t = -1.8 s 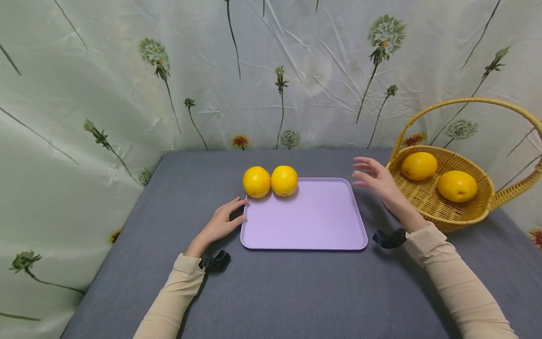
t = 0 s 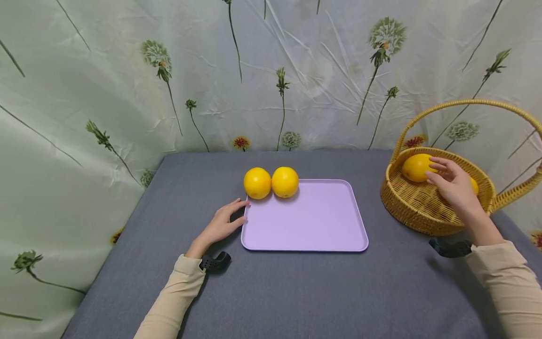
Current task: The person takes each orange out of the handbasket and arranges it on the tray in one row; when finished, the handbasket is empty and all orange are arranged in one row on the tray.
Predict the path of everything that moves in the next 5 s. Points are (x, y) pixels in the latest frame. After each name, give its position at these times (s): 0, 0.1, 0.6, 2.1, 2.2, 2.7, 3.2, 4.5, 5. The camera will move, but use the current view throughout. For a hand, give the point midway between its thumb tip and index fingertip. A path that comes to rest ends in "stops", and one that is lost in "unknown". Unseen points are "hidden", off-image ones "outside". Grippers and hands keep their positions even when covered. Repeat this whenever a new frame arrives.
orange: (462, 187) (462, 187) (462, 187) (455, 187) (455, 186) (451, 188) (445, 190) (437, 183) (433, 180)
right hand: (428, 165) (429, 165) (444, 164) (462, 175) (460, 176) (454, 180) (445, 179) (436, 172) (436, 170)

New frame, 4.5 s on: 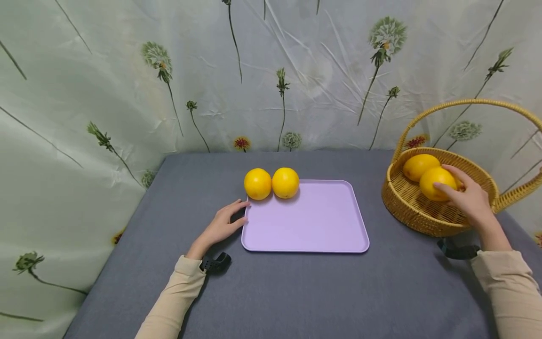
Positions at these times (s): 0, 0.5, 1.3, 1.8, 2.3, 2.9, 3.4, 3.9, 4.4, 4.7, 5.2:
orange: (439, 184) (434, 180) (424, 178) (420, 174) (414, 172) (405, 170) (396, 169) (386, 169) (373, 169) (364, 170) (350, 173)
right hand: (438, 172) (437, 171) (430, 169) (427, 167) (421, 165) (410, 163) (400, 162) (389, 162) (375, 162) (365, 164) (350, 165)

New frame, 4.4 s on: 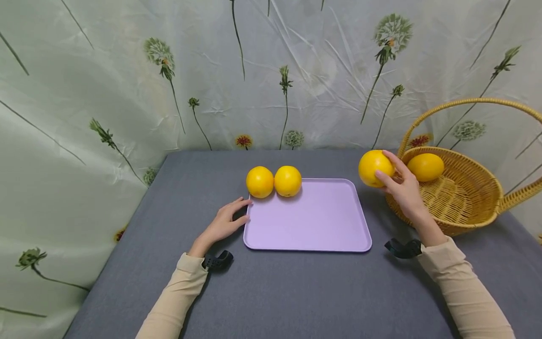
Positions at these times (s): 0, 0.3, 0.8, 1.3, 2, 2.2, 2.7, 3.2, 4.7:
orange: (376, 169) (368, 169) (353, 172) (340, 176) (332, 183) (331, 183) (324, 183) (316, 182) (315, 182)
right hand: (379, 162) (369, 163) (353, 164) (339, 168) (328, 175) (329, 175) (323, 175) (316, 176) (321, 177)

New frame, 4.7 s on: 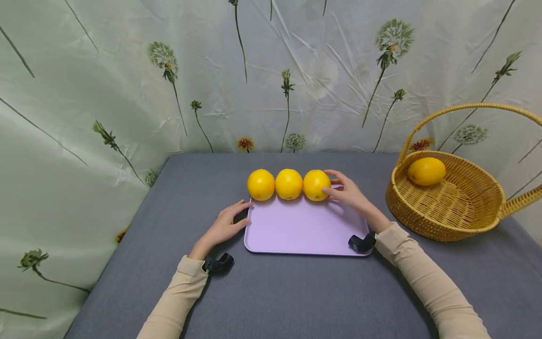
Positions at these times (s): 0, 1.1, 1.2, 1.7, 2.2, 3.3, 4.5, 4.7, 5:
right hand: (322, 180) (341, 177) (346, 176) (371, 170) (396, 165) (443, 149) unknown

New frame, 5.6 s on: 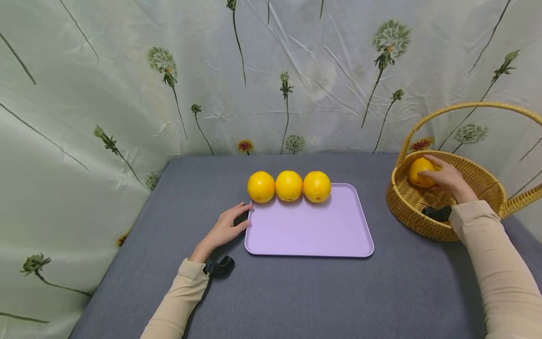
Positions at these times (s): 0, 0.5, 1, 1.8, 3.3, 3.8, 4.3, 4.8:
orange: (424, 172) (425, 174) (432, 172) (433, 171) (414, 167) (394, 176) (370, 185) (358, 189)
right hand: (425, 162) (424, 164) (431, 161) (432, 157) (418, 162) (398, 171) (373, 179) (360, 183)

